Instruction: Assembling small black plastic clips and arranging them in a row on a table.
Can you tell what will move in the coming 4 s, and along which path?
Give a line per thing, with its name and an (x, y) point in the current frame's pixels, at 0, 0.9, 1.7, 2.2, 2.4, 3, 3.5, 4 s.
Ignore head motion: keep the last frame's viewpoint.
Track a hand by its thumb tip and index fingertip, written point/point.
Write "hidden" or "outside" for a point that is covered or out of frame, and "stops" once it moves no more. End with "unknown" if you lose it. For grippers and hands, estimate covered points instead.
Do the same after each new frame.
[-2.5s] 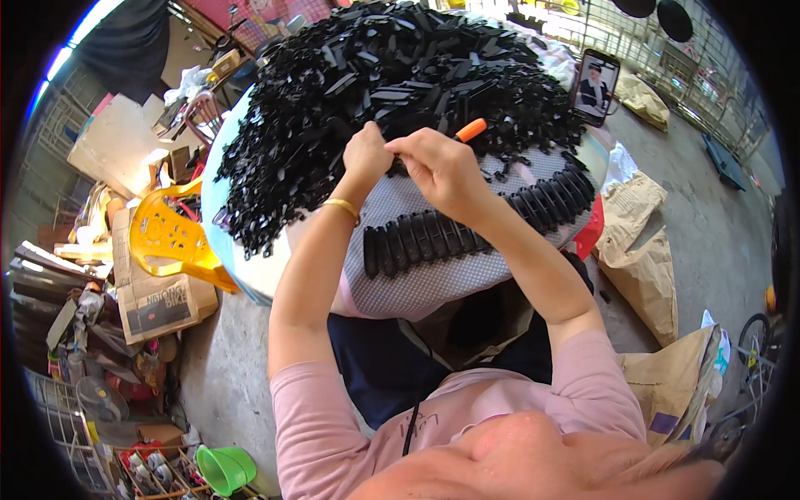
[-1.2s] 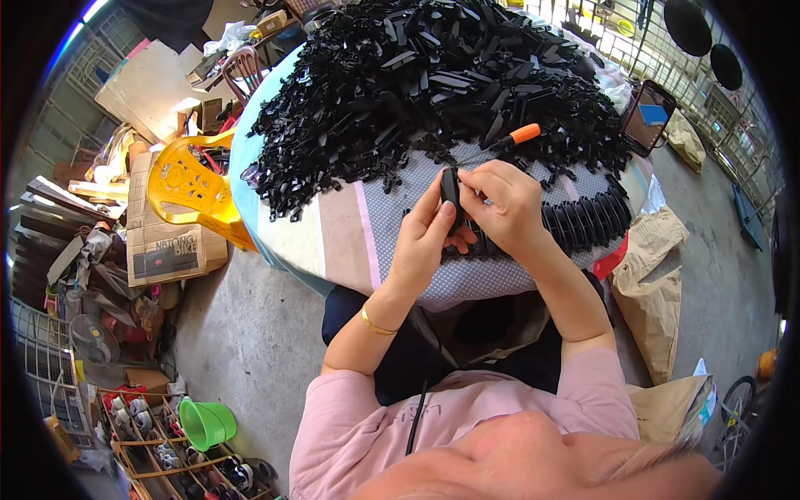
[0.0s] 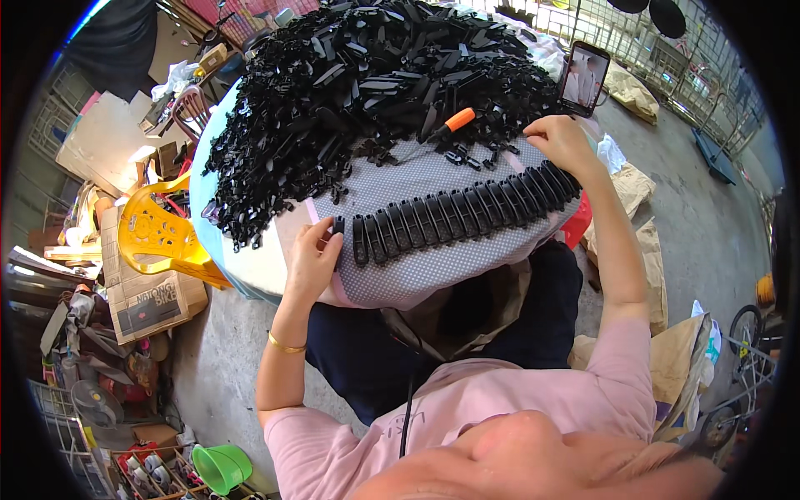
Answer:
black plastic clip: (338, 237) hidden (351, 250) stops
black plastic clip: hidden hidden (485, 248) (487, 272) (484, 277) (470, 270) (304, 247) (336, 243)
left hand: (335, 236)/(329, 219) (434, 131)/(411, 139) (458, 239)/(491, 238) (475, 266)/(493, 263) (475, 267)/(490, 254) (476, 285)/(477, 252) (311, 245)/(302, 219) (334, 239)/(327, 219)
right hand: (527, 139)/(525, 131) (485, 231)/(481, 222) (498, 259)/(509, 254) (497, 258)/(503, 251) (496, 260)/(499, 252) (476, 310)/(476, 258) (529, 192)/(530, 175) (512, 144)/(508, 134)

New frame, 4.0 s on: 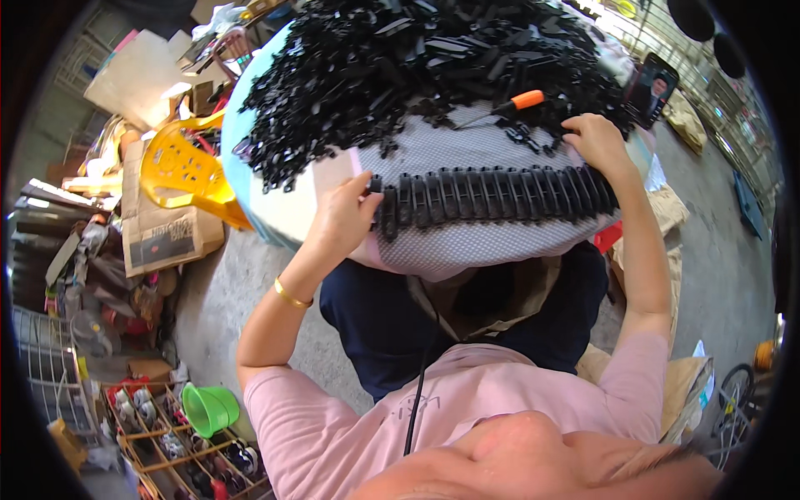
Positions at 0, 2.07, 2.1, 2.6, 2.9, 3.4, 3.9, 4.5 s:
black plastic clip: hidden hidden hidden (474, 113) (533, 195) (525, 218) (511, 238) (474, 217)
left hand: (373, 196)/(368, 174) (438, 78)/(423, 62) (437, 74)/(422, 60) (440, 116)/(447, 115) (491, 194)/(503, 181) (505, 225)/(514, 198) (500, 221)/(516, 207) (458, 229)/(457, 181)
right hand: (569, 137)/(566, 126) (502, 248)/(493, 237) (503, 247)/(493, 235) (519, 230)/(518, 219) (548, 209)/(549, 199) (533, 222)/(538, 211) (519, 234)/(519, 217) (511, 261)/(522, 215)

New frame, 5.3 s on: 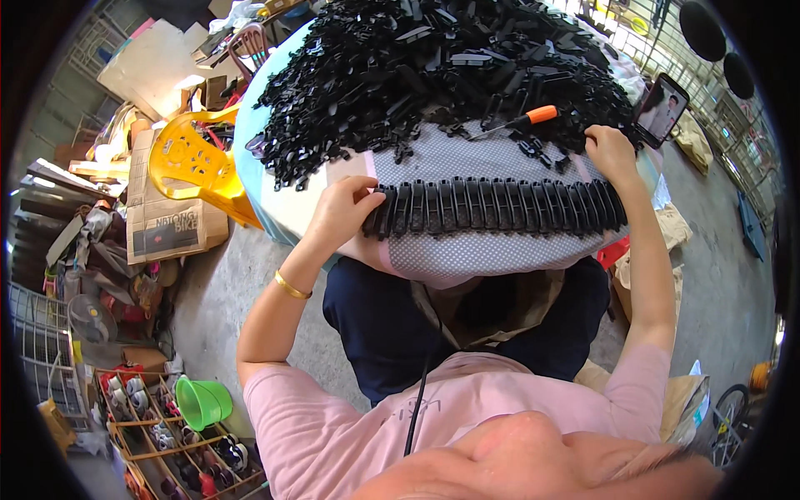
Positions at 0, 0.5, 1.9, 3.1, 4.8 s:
black plastic clip: hidden hidden (514, 220) (501, 245) (363, 210)
left hand: (377, 197)/(373, 184) (413, 110)/(396, 103) (510, 208)/(525, 189) (501, 233)/(508, 208) (407, 89)/(424, 69)
right hand: (590, 139)/(587, 135) (595, 146)/(587, 134) (565, 227)/(566, 215) (508, 271)/(521, 228) (580, 239)/(585, 246)

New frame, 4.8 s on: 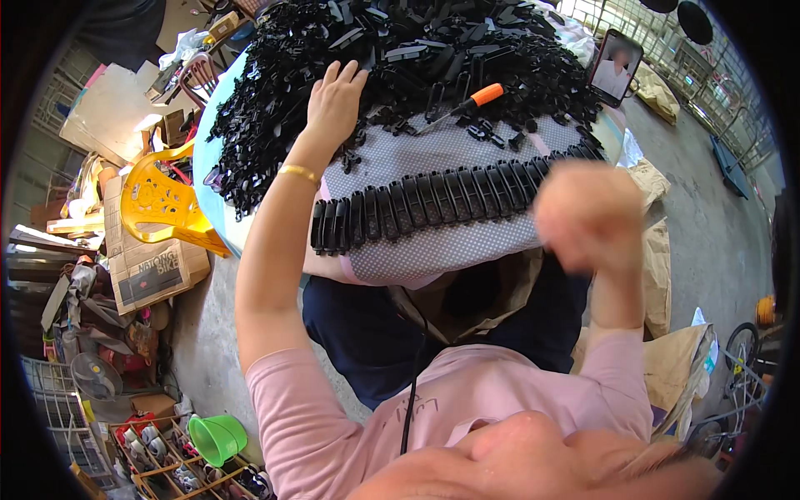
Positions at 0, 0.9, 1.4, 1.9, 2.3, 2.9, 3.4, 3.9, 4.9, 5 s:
black plastic clip: hidden (394, 157) (456, 216) (461, 214) (453, 215) (291, 219) (305, 233) stops
left hand: (346, 96)/(359, 72) (378, 150)/(385, 129) (470, 224)/(471, 194) (453, 207)/(464, 179) (449, 213)/(457, 183) (289, 211)/(288, 194) (302, 213)/(301, 205) (323, 118)/(300, 108) (420, 188)/(460, 181) (431, 203)/(454, 181)
right hand: (534, 221)/(542, 226) (492, 123)/(497, 117) (485, 205)/(468, 179) (480, 203)/(478, 187) (465, 233)/(465, 196) (534, 132)/(523, 119) (535, 111)/(535, 109) (525, 165)/(518, 151) (478, 204)/(479, 193) (475, 208)/(477, 199)

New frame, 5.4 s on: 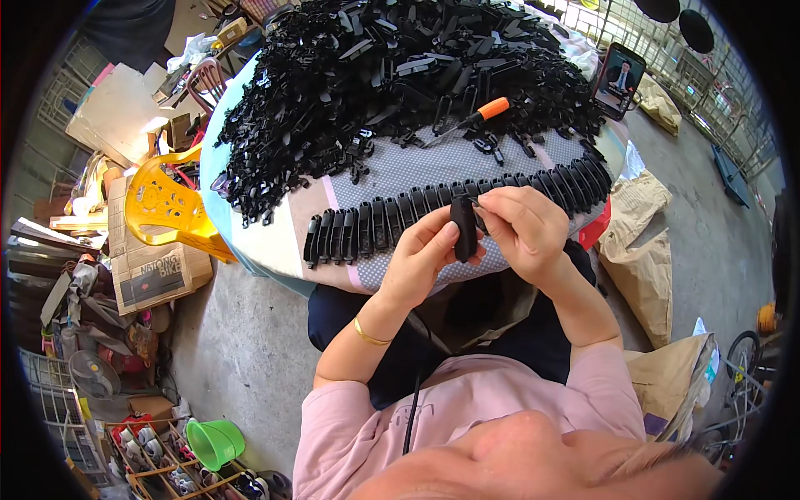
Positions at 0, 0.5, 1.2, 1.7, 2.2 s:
black plastic clip: (464, 229) (462, 236) (278, 233) (302, 245) (302, 245)
left hand: (449, 224)/(471, 210) (455, 231)/(462, 197) (275, 224)/(271, 212) (300, 206)/(295, 204) (292, 156)/(281, 158)
right hand: (484, 212)/(488, 199) (470, 242)/(472, 212) (555, 142)/(552, 134) (545, 135)/(538, 128) (547, 154)/(540, 144)

